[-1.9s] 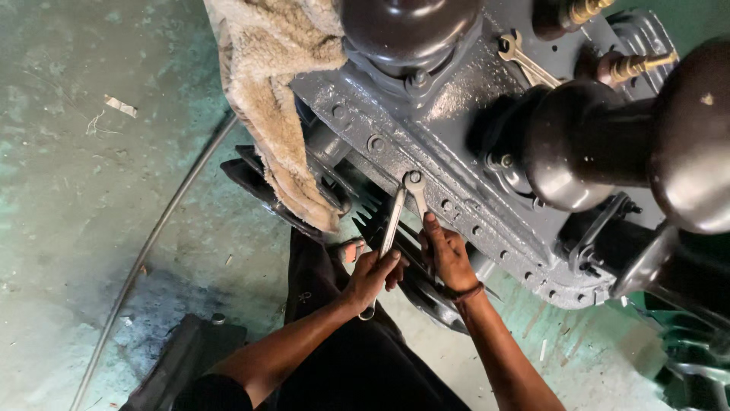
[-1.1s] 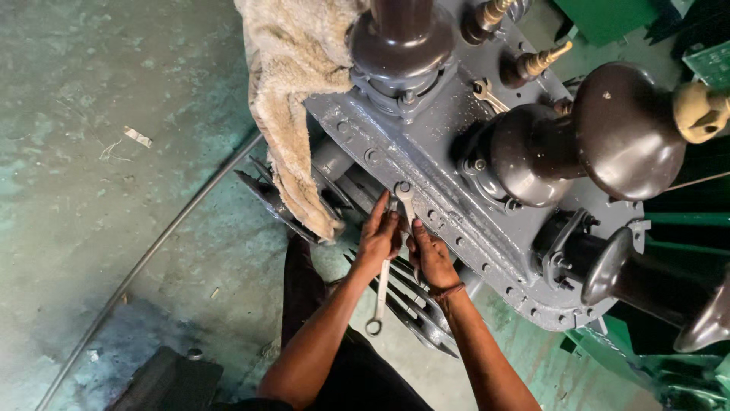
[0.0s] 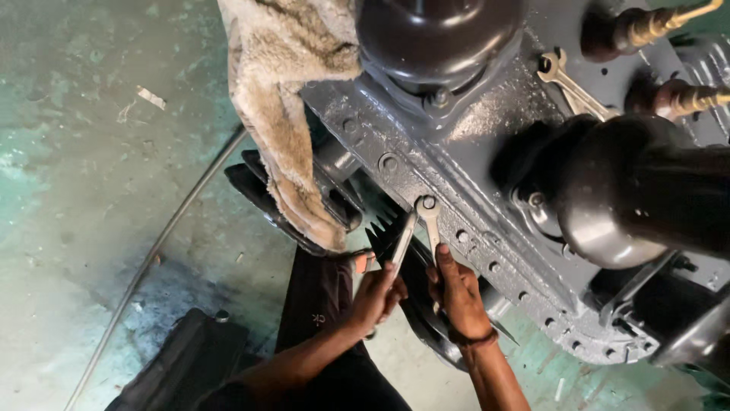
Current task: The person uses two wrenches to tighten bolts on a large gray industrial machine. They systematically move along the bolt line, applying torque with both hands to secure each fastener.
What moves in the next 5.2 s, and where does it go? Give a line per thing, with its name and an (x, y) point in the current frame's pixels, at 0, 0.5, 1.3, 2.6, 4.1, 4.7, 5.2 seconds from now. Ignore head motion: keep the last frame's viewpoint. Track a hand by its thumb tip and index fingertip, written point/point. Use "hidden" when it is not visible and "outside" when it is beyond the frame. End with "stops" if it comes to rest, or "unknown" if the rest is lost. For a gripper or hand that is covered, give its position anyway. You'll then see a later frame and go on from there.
long double-ended ring wrench: (392, 272) (386, 263) (412, 277) (393, 259) (391, 278) (409, 292) (391, 284)
short open-ended wrench: (435, 245) (457, 258) (462, 281) (446, 265) stops
left hand: (389, 260)/(402, 293) (423, 206)/(426, 187) (436, 228)/(436, 200) (433, 227)/(435, 228) (432, 221)/(437, 223) (437, 233)/(445, 226) (435, 228)/(441, 232)
right hand: (450, 244)/(439, 281) (467, 262)/(460, 295) (472, 289)/(457, 317) (454, 272)/(432, 297) stops

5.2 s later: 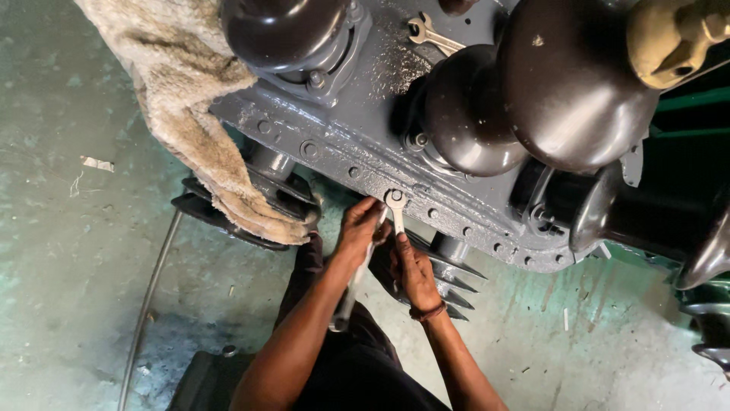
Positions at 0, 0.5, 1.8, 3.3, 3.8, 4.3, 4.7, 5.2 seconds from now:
long double-ended ring wrench: (360, 268) (361, 230) (339, 247) (352, 221) (353, 270) (383, 269) (386, 262) (340, 253)
short open-ended wrench: (400, 235) (400, 236) (396, 227) (403, 232) (409, 248) (421, 243) (408, 226) (408, 235)
left hand: (384, 205)/(391, 207) (378, 204)/(387, 206) (375, 200)/(381, 203) (377, 197)/(379, 212) (376, 238)/(391, 229) (393, 273)/(402, 255) (393, 213)/(389, 189) (379, 211)/(387, 202)
right hand: (406, 239)/(398, 268) (408, 238)/(400, 267) (406, 225)/(395, 251) (413, 233)/(400, 260) (419, 249)/(408, 279) (428, 246)/(414, 264) (419, 228)/(406, 253) (417, 234)/(408, 262)

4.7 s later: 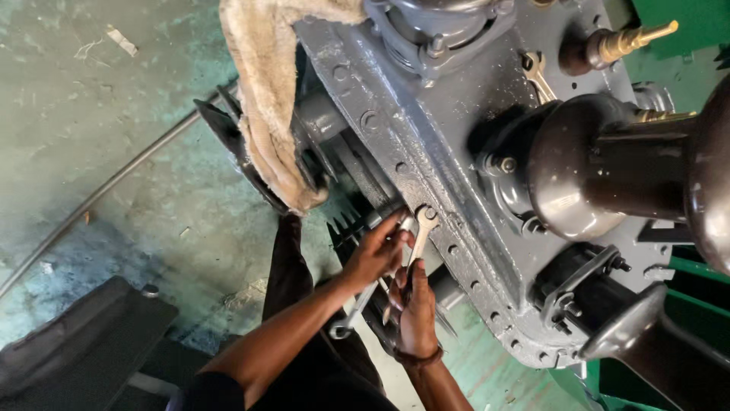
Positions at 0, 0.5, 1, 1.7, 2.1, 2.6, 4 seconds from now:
long double-ended ring wrench: (372, 283) (334, 251) (343, 275) (371, 280) (361, 232) (337, 272) (352, 259)
short open-ended wrench: (414, 259) (411, 268) (413, 276) (412, 264) (410, 263) (407, 285) (422, 345)
left hand: (402, 239)/(410, 214) (394, 230)/(404, 225) (390, 258)/(398, 253) (392, 276)/(404, 255) (394, 222)/(395, 226) (350, 286)/(365, 262) (411, 240)/(409, 246)
right hand: (424, 266)/(399, 284) (420, 271)/(397, 294) (422, 279)/(396, 304) (421, 269)/(394, 281) (419, 270)/(396, 291) (419, 288)/(393, 315) (433, 350)/(409, 374)

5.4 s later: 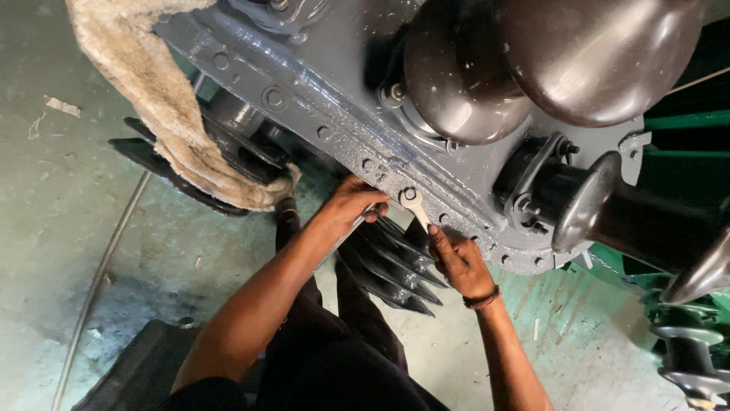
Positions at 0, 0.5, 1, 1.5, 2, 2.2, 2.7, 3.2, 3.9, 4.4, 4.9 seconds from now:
long double-ended ring wrench: (346, 234) (350, 245) (352, 254) (361, 257) (357, 237) (354, 234) (351, 244) (369, 267) (387, 259) (369, 260) (349, 238)
short open-ended wrench: (429, 227) (420, 237) (411, 238) (409, 270) (425, 282) (424, 282) (436, 229) (441, 226) (448, 259) (420, 218) (389, 223)
left hand: (388, 195)/(390, 191) (395, 201)/(400, 192) (394, 198)/(399, 208) (392, 198)/(395, 191) (392, 191)/(399, 181) (392, 190)/(401, 185) (394, 192)/(403, 190) (408, 198)/(409, 203) (412, 173)/(414, 175) (403, 176)/(405, 175) (392, 185)/(394, 187)
right hand: (433, 232)/(439, 267) (429, 236)/(425, 270) (420, 242)/(406, 275) (414, 273)/(402, 298) (421, 286)/(418, 305) (431, 285)/(420, 307) (445, 232)/(454, 265) (446, 228)/(456, 265) (451, 257)/(459, 287) (425, 221)/(418, 245) (391, 222)/(373, 237)

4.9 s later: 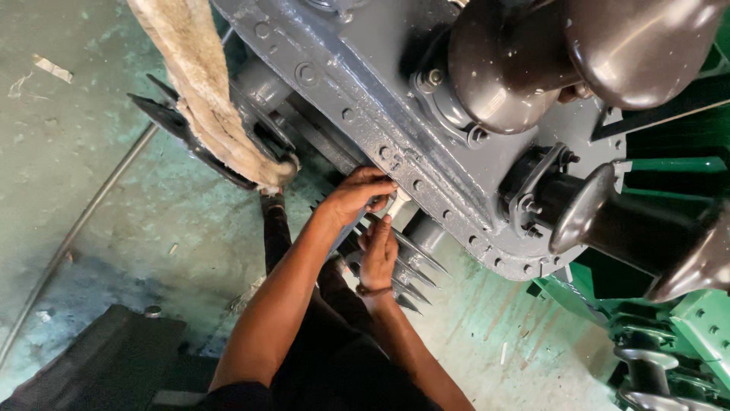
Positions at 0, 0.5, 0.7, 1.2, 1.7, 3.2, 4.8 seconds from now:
long double-ended ring wrench: (346, 234) (356, 276) (389, 282) (417, 301) (401, 271) hidden (405, 155)
short open-ended wrench: (387, 223) (402, 261) (407, 270) (431, 311) (406, 282) (367, 223) (453, 223)
left hand: (394, 187)/(395, 189) (377, 178)/(381, 179) (368, 186)/(384, 187) (404, 187)/(411, 205) (383, 196)/(396, 193) (385, 209)/(394, 204) (411, 181)/(419, 183)
right hand: (389, 222)/(370, 235) (382, 273)/(396, 283) (380, 282)/(391, 291) (405, 317)/(418, 325) (382, 287)/(393, 298) (388, 224)/(360, 230) (450, 208)/(457, 197)

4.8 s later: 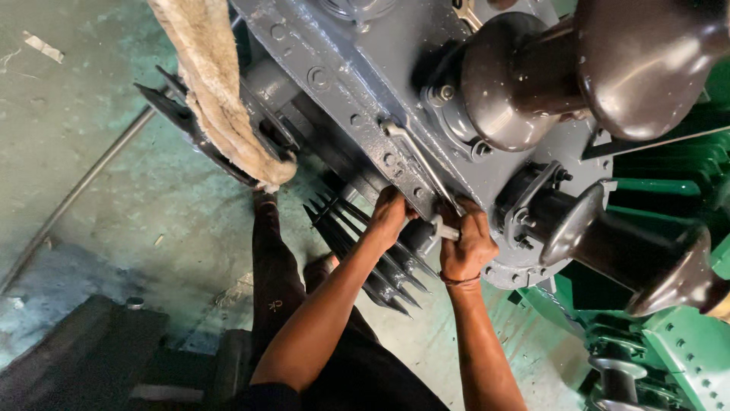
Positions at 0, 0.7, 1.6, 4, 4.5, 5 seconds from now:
short open-ended wrench: (449, 232) (429, 194) (429, 165) hidden hidden (431, 182)
left hand: (408, 187)/(416, 190) (421, 160)/(430, 154) (409, 138)/(419, 140) unknown
right hand: (447, 218)/(454, 207) (424, 183)/(424, 161) (415, 151)/(420, 136) unknown

